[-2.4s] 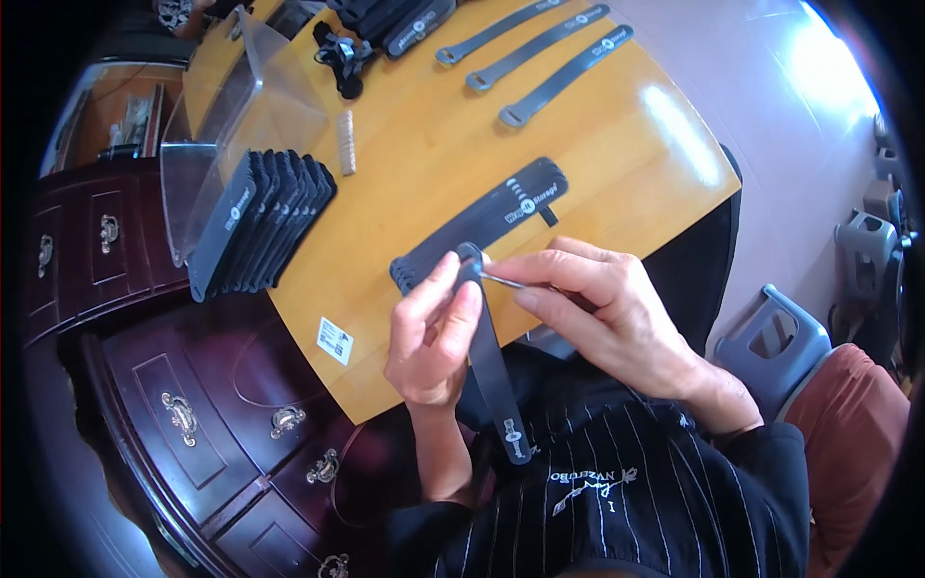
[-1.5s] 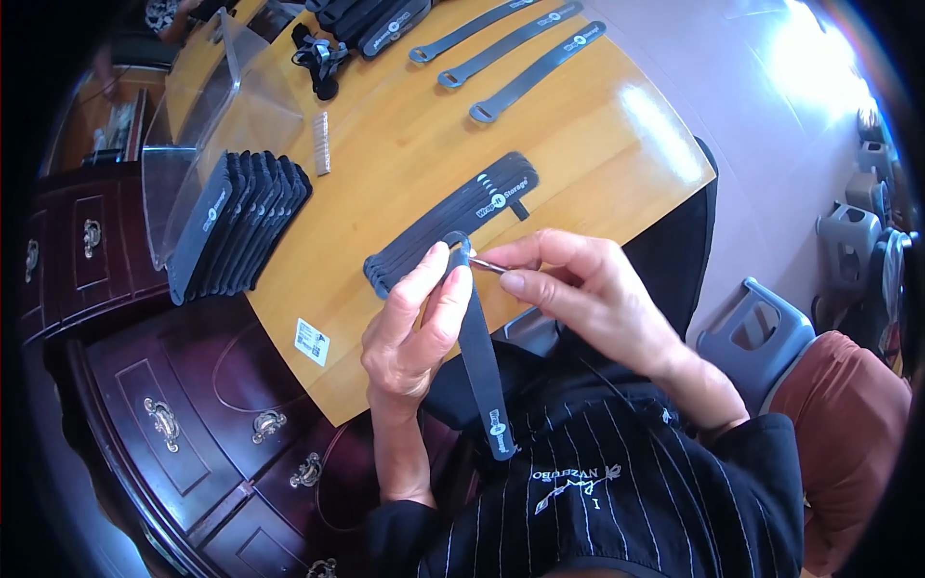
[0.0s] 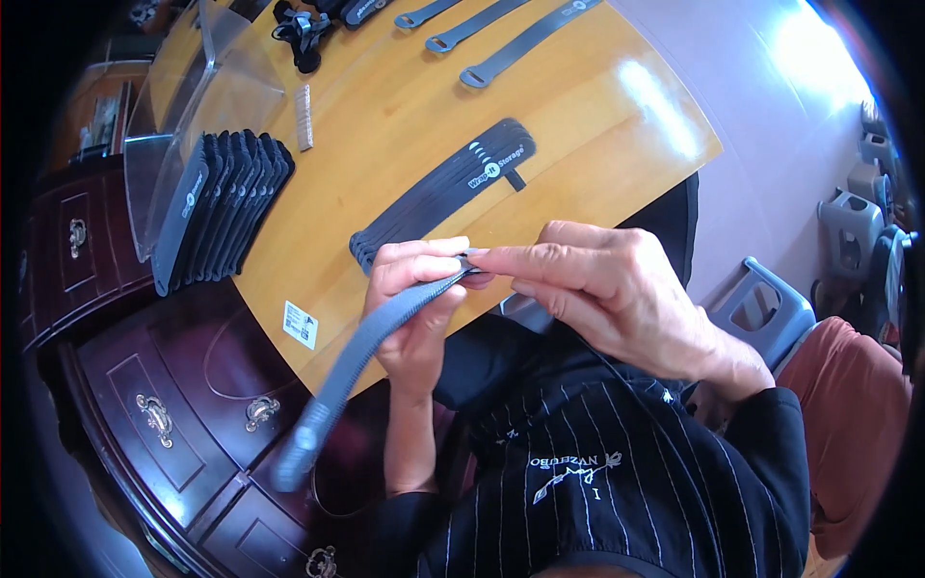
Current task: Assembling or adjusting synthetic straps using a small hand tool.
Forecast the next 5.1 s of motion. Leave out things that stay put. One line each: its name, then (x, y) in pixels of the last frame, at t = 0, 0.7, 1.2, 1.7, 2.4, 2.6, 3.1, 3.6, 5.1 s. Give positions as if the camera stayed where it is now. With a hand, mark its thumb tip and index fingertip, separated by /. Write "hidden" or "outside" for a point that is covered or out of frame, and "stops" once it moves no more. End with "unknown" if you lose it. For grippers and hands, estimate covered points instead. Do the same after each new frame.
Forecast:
small screwdriver: (499, 272) (544, 264) (571, 216) (595, 171) (541, 275) (542, 273) (550, 262) (545, 264) (589, 166)
gray hook-and-loop strap: (358, 347) (420, 352) (515, 315) (565, 377) (382, 343) (397, 349) (452, 356) (417, 360) (496, 275)
left hand: (465, 290)/(456, 269) (457, 279)/(447, 257) (492, 262)/(496, 252) (557, 328)/(567, 323) (442, 278)/(427, 257) (453, 282)/(435, 259) (480, 280)/(471, 276) (479, 294)/(474, 287) (542, 362)/(535, 368)
right hand: (534, 295)/(497, 266) (532, 273)/(518, 236) (535, 267)/(514, 229) (574, 188)/(554, 151) (527, 289)/(511, 257) (531, 284)/(514, 257) (539, 275)/(518, 250) (531, 278)/(514, 247) (597, 177)/(576, 152)

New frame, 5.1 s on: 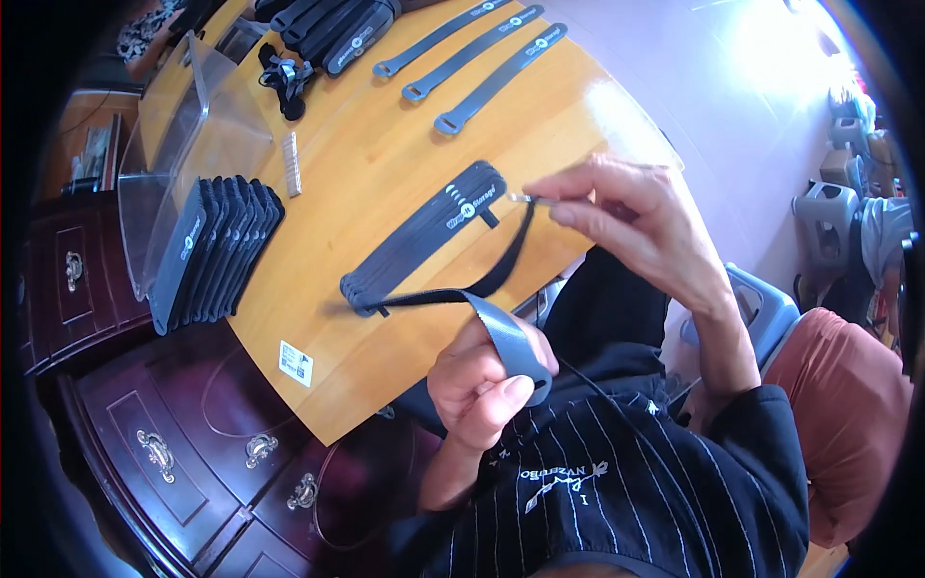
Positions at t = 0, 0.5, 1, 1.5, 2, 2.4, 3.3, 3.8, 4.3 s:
small screwdriver: (556, 204) (539, 250) (540, 148) (538, 99) (514, 214) (571, 267) (580, 165) (573, 161) (565, 162)
gray hook-and-loop strap: (480, 306) (381, 297) (616, 317) (577, 333) (543, 340) (486, 319) (444, 272) (443, 265) (439, 265)
gray hook-and-loop strap: (499, 272) (472, 342) (740, 72) (596, 76) (543, 101) stops
left hand: (526, 380)/(521, 387) (473, 381)/(486, 366) (542, 419)/(527, 435) (525, 408)/(503, 408) (488, 374)/(473, 360) (414, 349)/(409, 346) (379, 324)/(366, 316) stops
right hand: (564, 212)/(545, 192) (510, 379)/(455, 212) (753, 59)/(747, 63) (560, 104)/(567, 95) (518, 254)/(511, 217) (561, 297)/(566, 271) (549, 205)/(561, 204) (545, 199)/(554, 195) (536, 196)/(549, 201)

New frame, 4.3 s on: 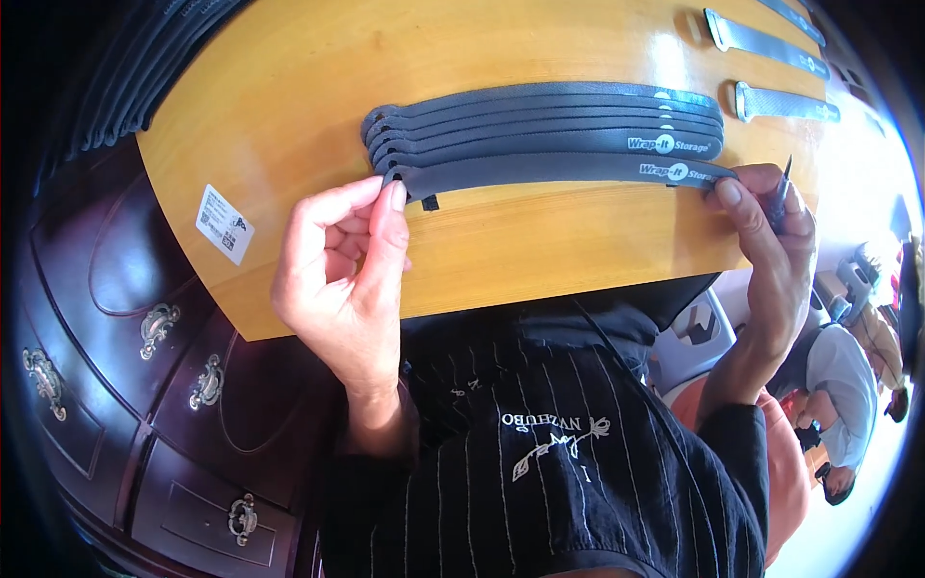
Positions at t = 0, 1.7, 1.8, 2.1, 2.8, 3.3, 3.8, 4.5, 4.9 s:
small screwdriver: (781, 194) (739, 176) (738, 173) (743, 169) (728, 152) (759, 156) (660, 142) (783, 152) (731, 273)
gray hook-and-loop strap: (564, 168) (562, 160) (561, 160) (566, 159) (538, 165) (558, 159) (552, 157) (562, 154) (562, 154)
gray hook-and-loop strap: (788, 104) (788, 104) (788, 104) (788, 104) (788, 104) (788, 104) (788, 104) (791, 154) (734, 265)
left hand: (397, 196)/(374, 179) (380, 184)/(361, 189) (381, 185)/(361, 189) (386, 184)/(365, 187) (376, 188)/(346, 190) (401, 179)/(375, 188) (414, 155)/(427, 162) (633, 257)/(652, 219) (651, 273)/(678, 242)
right hand: (726, 185)/(720, 190) (699, 174)/(715, 171) (699, 174)/(714, 171) (702, 169)/(714, 169) (693, 160)/(717, 146) (704, 156)/(723, 161) (637, 154)/(662, 157) (774, 151)/(784, 136) (714, 274)/(733, 255)

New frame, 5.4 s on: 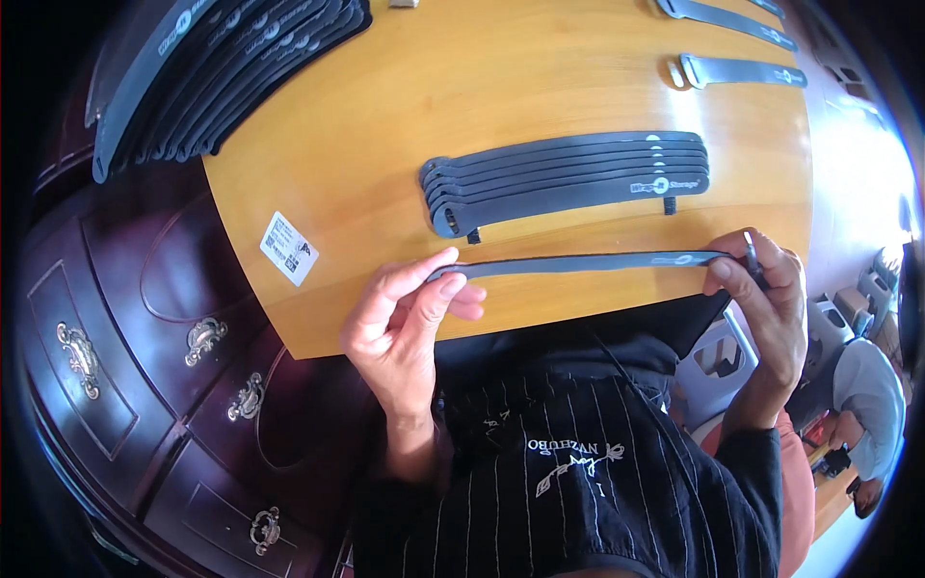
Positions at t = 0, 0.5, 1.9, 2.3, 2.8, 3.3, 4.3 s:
small screwdriver: (754, 260) (765, 224) (739, 204) (736, 202) (737, 194) (738, 177) (728, 77)
gray hook-and-loop strap: (585, 263) (580, 222) (578, 211) (575, 208) (574, 211) (565, 208) (571, 202)
gray hook-and-loop strap: (746, 71) (746, 71) (746, 71) (746, 71) (746, 71) (746, 71) (747, 94)
left hand: (448, 278)/(445, 249) (446, 244)/(434, 225) (435, 235)/(417, 229) (436, 233)/(416, 230) (445, 235)/(427, 235) (438, 229)/(425, 230) (452, 216)/(469, 205)
right hand: (712, 264)/(713, 254) (719, 230)/(722, 221) (697, 207)/(710, 207) (695, 204)/(715, 205) (698, 196)/(717, 201) (695, 189)/(711, 190) (715, 88)/(722, 68)

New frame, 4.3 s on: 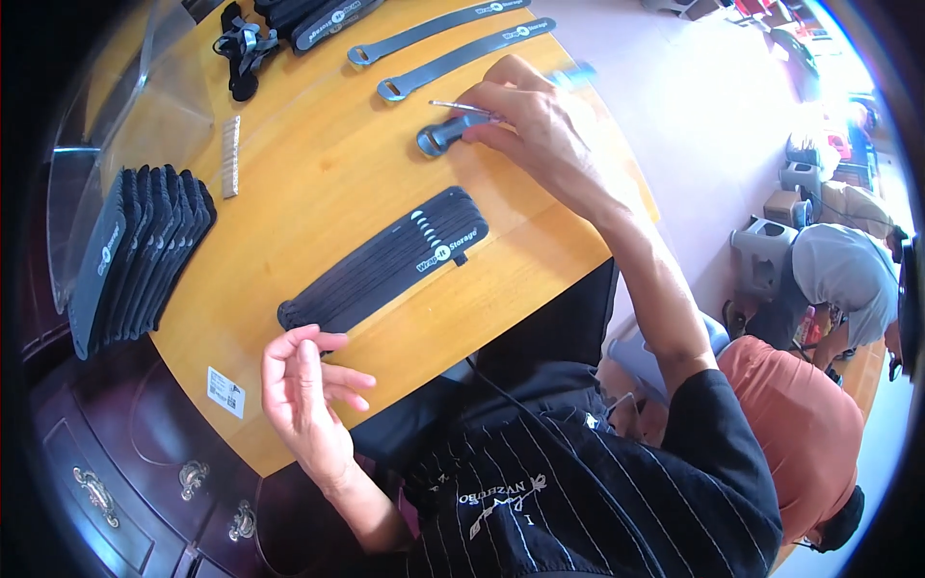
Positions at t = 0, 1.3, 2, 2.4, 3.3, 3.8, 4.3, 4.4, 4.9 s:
small screwdriver: (471, 110) (565, 229) (558, 218) (553, 213) (513, 226) (502, 224) (501, 206) (519, 195) (501, 228)
gray hook-and-loop strap: (499, 110) (403, 323) (400, 308) (398, 307) (393, 302) (391, 304) (394, 310) (396, 311) (390, 299)
left hand: (297, 346)/(310, 332) (323, 383)/(313, 370) (319, 360)/(307, 358) (321, 360)/(309, 361) (305, 360)/(300, 369) (304, 360)/(298, 369) (304, 362)/(295, 369) (311, 360)/(302, 368) (296, 390)/(314, 379)
right hand: (464, 129)/(464, 105) (525, 268)/(534, 255) (521, 250)/(528, 238) (513, 243)/(523, 234) (481, 251)/(504, 238) (483, 245)/(508, 233) (483, 241)/(498, 219) (488, 238)/(500, 219) (471, 261)/(487, 246)

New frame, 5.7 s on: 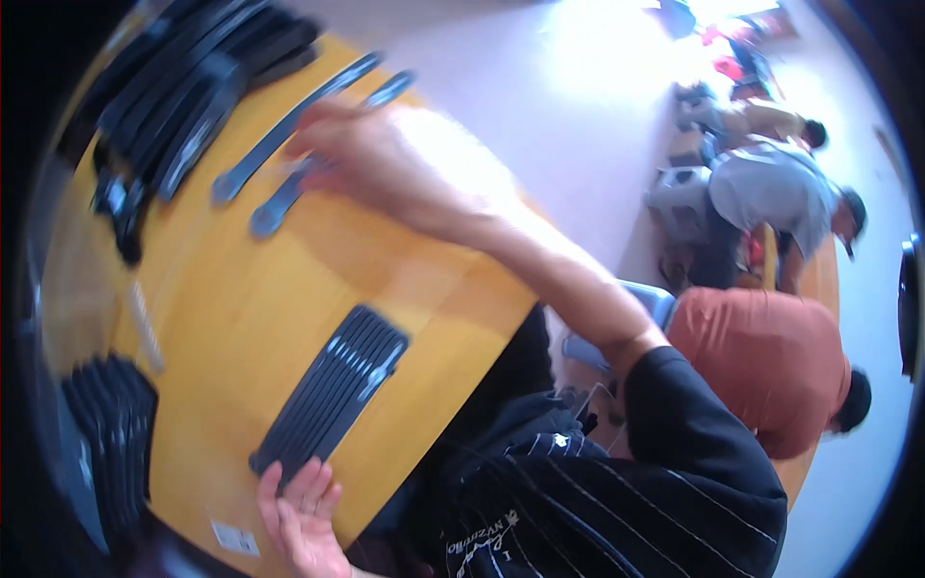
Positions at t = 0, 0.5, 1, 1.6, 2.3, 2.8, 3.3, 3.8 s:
small screwdriver: (346, 257) (310, 212) (425, 482) (479, 393) (472, 323) (471, 293) (461, 290) (455, 292)
gray hook-and-loop strap: (315, 166) (386, 187) (463, 392) (403, 471) (360, 456) (348, 441) stops
left hand: (275, 507)/(272, 465) (263, 507)/(265, 467) (427, 507)/(390, 484) (336, 544)/(330, 524) (321, 513)/(299, 509) (312, 498)/(292, 502) stops
right hand: (308, 187)/(305, 163) (336, 219)/(349, 199) (458, 461)/(439, 457) (469, 417)/(462, 399) (450, 364)/(448, 342) (449, 334)/(454, 317) (441, 329)/(447, 316) (434, 328)/(442, 317)

